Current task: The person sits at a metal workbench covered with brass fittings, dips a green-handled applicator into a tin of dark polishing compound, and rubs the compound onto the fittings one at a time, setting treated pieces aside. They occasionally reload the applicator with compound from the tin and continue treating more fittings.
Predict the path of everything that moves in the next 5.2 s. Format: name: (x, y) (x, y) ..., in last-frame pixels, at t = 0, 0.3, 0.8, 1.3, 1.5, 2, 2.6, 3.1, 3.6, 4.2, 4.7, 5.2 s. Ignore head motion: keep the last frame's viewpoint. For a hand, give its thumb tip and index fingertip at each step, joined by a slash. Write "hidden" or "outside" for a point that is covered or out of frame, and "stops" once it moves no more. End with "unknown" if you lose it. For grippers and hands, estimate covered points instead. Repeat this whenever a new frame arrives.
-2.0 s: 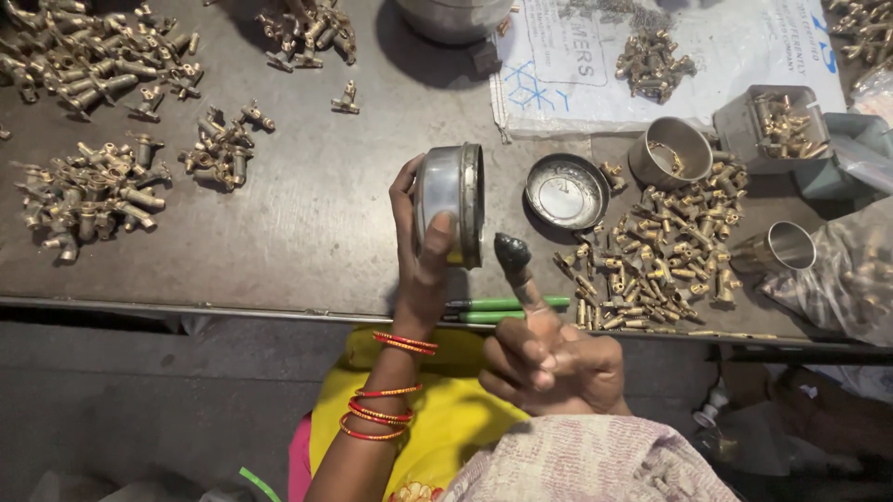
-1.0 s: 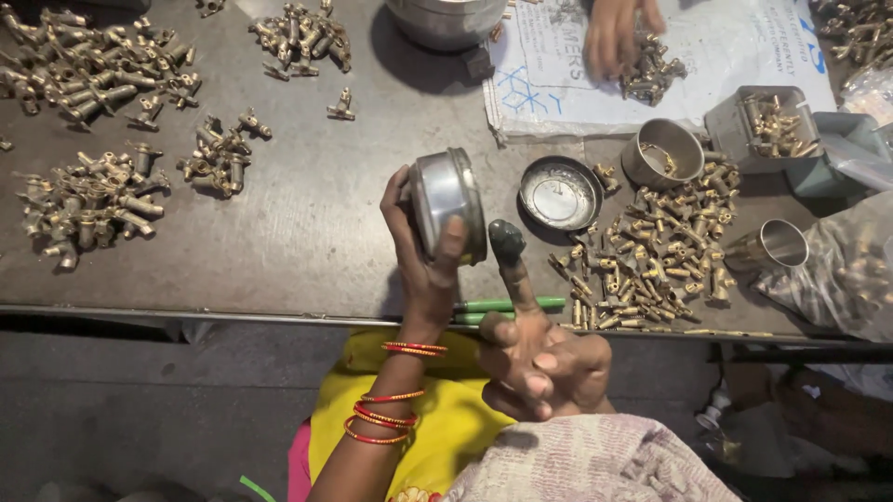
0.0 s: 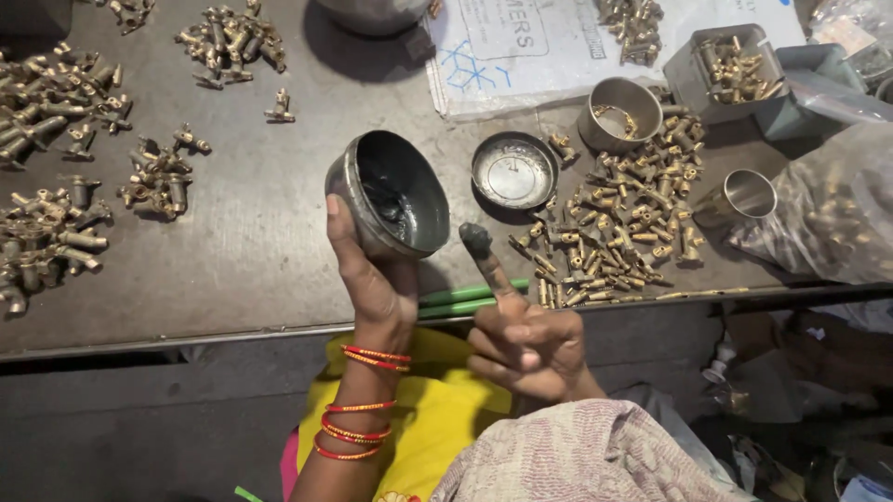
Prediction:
round steel tin of dark compound: (391, 195) (416, 201) (411, 205) (404, 197) (360, 193) (403, 197) (540, 135) (539, 155) (537, 149) (515, 155) stops
green-handled applicator: (463, 293) (463, 293) (463, 293) (463, 293) (463, 293) (463, 293) (463, 293) (463, 293) (463, 293) (463, 293) (450, 278) (442, 266)
brass valve fitting: hidden hidden hidden hidden hidden hidden hidden hidden hidden hidden (350, 195) (356, 233)
left hand: (325, 206)/(361, 165) (356, 206)/(391, 170) (353, 213)/(381, 179) (327, 206)/(371, 168) (279, 213)/(322, 167) (325, 204)/(378, 168) (585, 155)/(530, 75) (567, 189)/(566, 102) (555, 192)/(543, 110) (367, 257)/(361, 242) (370, 196)/(361, 187) (339, 229)/(352, 213)
right hand: (525, 330)/(473, 242) (510, 324)/(474, 237) (468, 287)/(515, 184) (468, 322)/(502, 202) (527, 312)/(520, 221) (585, 313)/(551, 218) (664, 265)/(728, 221) (668, 259)/(730, 215) (667, 256)/(735, 210) (507, 289)/(486, 230) (497, 293)/(454, 230) (455, 297)/(468, 213)

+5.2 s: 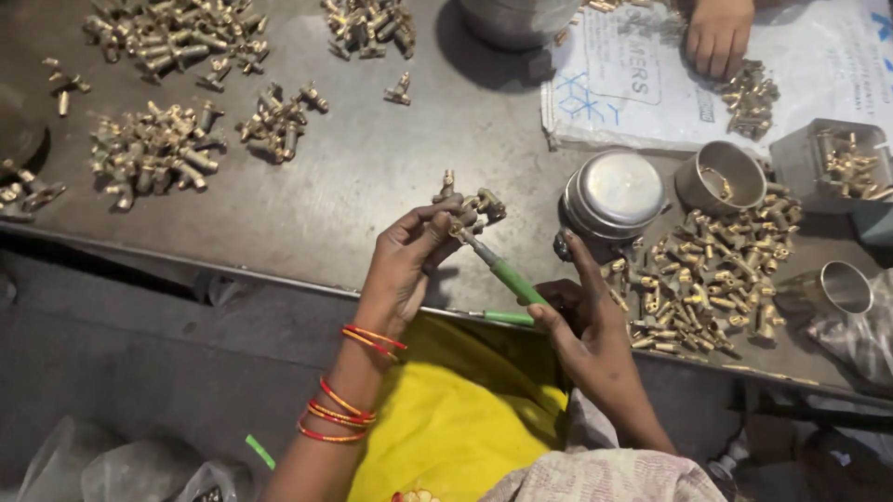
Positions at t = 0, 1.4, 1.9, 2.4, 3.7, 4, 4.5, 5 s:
green-handled applicator: (513, 280) (496, 309) (476, 369) (491, 384) (470, 381) (474, 344) (476, 372) (466, 389)
brass valve fitting: (455, 226) (421, 298) (458, 296) (475, 311) hidden (434, 285) (453, 299) (464, 308)
left hand: (442, 217)/(455, 207) (448, 283)/(453, 261) (486, 287)/(494, 285) (506, 305)/(514, 305) (485, 294)/(493, 297) (461, 269)/(460, 270) (485, 290)/(486, 297) (499, 304)/(498, 310)
right hand: (538, 308)/(572, 234) (509, 349)/(548, 267) (507, 341)/(534, 255) (529, 323)/(541, 231) (511, 305)/(522, 224) (505, 367)/(507, 299) (531, 282)/(536, 222) (564, 241)/(490, 204)

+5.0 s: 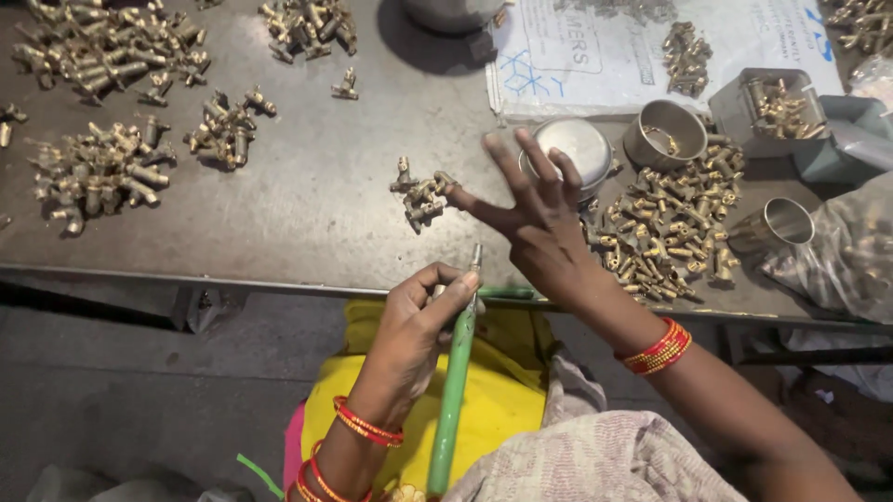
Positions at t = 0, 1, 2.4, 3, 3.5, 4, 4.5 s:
green-handled applicator: (456, 374) (451, 312) (499, 311) (481, 306) (553, 248) (503, 283) (486, 304)
brass valve fitting: (438, 290) (382, 254) (377, 223) (418, 258) hidden hidden hidden
brass valve fitting: (423, 212) (423, 212) (423, 212) (428, 215) (432, 217) (427, 233) (419, 238)
left hand: (471, 281)/(472, 288) (342, 224)/(371, 213) (364, 218)/(364, 190) (410, 253)/(409, 226) (421, 234)/(416, 206) (425, 223)/(416, 225) (420, 240)/(399, 217)
right hand: (530, 213)/(452, 185) (481, 347)/(496, 265) (525, 327)/(531, 257) (504, 334)/(512, 262) (570, 285)/(582, 213) (530, 315)/(562, 253) (507, 316)/(508, 257)

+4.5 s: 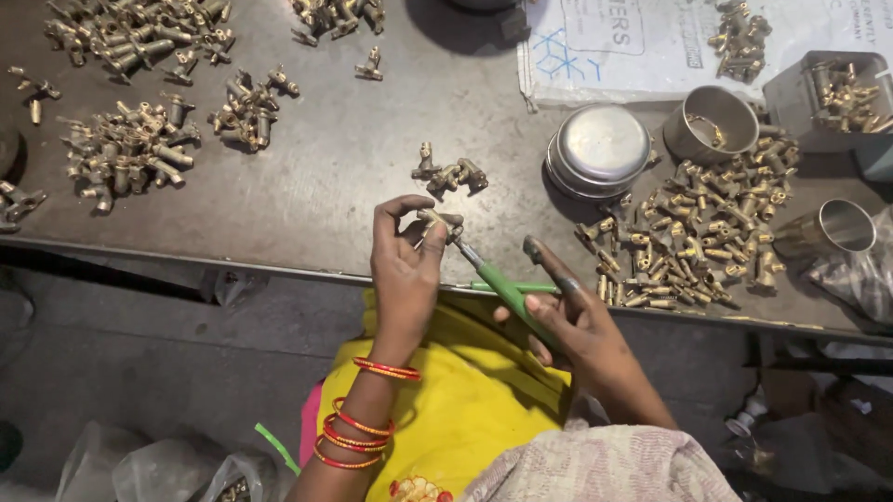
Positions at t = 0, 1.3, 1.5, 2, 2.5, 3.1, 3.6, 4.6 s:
green-handled applicator: (508, 293) (510, 289) (499, 291) (486, 356) (497, 380) (484, 383) (480, 296) (499, 295)
brass valve fitting: (441, 224) (373, 248) (407, 264) hidden hidden hidden (432, 254) (433, 223)
left hand: (443, 226)/(422, 201) (388, 244)/(388, 214) (419, 262)/(425, 239) (496, 260)/(502, 262) (514, 282)/(523, 288) (512, 291)/(519, 294) (457, 234)/(454, 233) (419, 216)/(421, 183)
right hand: (529, 307)/(533, 246) (521, 314)/(568, 237) (516, 319)/(560, 238) (514, 311)/(537, 211) (484, 293)/(537, 210) (500, 262)/(483, 217) (503, 336)/(509, 261) (523, 312)/(524, 247)

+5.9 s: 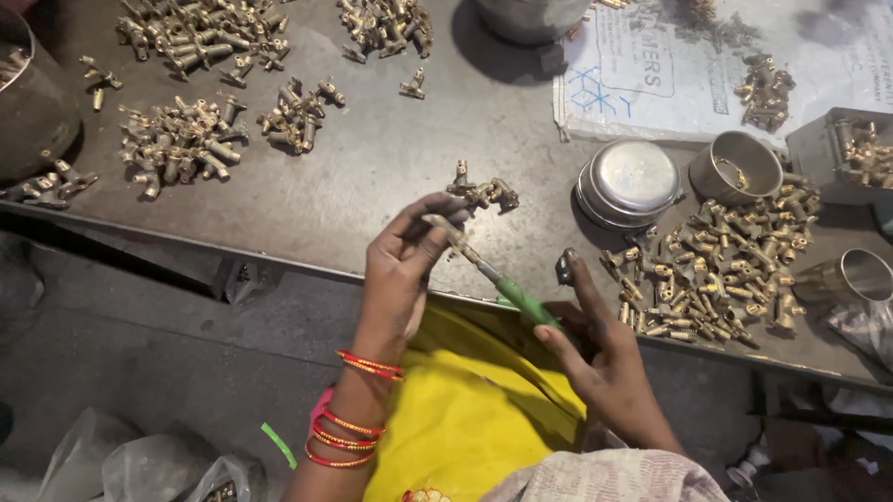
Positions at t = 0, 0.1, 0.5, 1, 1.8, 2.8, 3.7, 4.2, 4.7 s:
green-handled applicator: (525, 301) (530, 301) (527, 314) (598, 266) (504, 288) (504, 302) (513, 406) (504, 406) (514, 305)
brass valve fitting: (448, 233) (463, 243) (465, 266) hidden hidden hidden hidden hidden hidden
brass valve fitting: (460, 179) (460, 179) (460, 179) (464, 194) (449, 235) (448, 277) hidden hidden (456, 270)
left hand: (444, 228)/(444, 197) (461, 243)/(463, 215) (450, 254)/(464, 236) (453, 194)/(470, 179) (445, 234)/(445, 211) (479, 266)/(485, 250) (541, 309)/(548, 314) (542, 313)/(546, 318) (496, 253)/(481, 255)
right hand: (544, 333)/(580, 257) (544, 330)/(569, 262) (549, 338)/(556, 269) (616, 302)/(672, 238) (534, 313)/(560, 241) (525, 335)/(556, 256) (519, 304)/(574, 230) (524, 293)/(524, 238) (532, 345)/(564, 264)

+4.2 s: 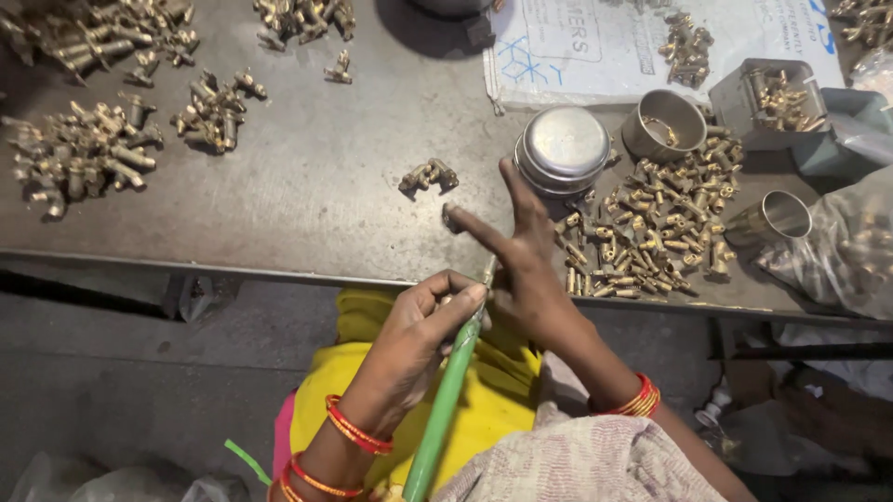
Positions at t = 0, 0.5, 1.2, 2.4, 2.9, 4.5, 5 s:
green-handled applicator: (446, 390) (453, 289) (439, 288) (469, 306) (460, 310) (514, 208) (504, 210)
brass valve fitting: hidden (386, 260) (377, 236) (338, 210) (398, 268) hidden hidden
left hand: (477, 294)/(484, 298) (428, 239)/(416, 241) (370, 211)/(371, 194) (329, 210)/(318, 171) (392, 263)/(396, 237) unknown
right hand: (462, 275)/(451, 220) (474, 326)/(501, 242) (474, 315)/(492, 237) (495, 324)/(501, 247) (491, 331)/(499, 267) (525, 238)/(568, 185) (515, 245)/(553, 188)

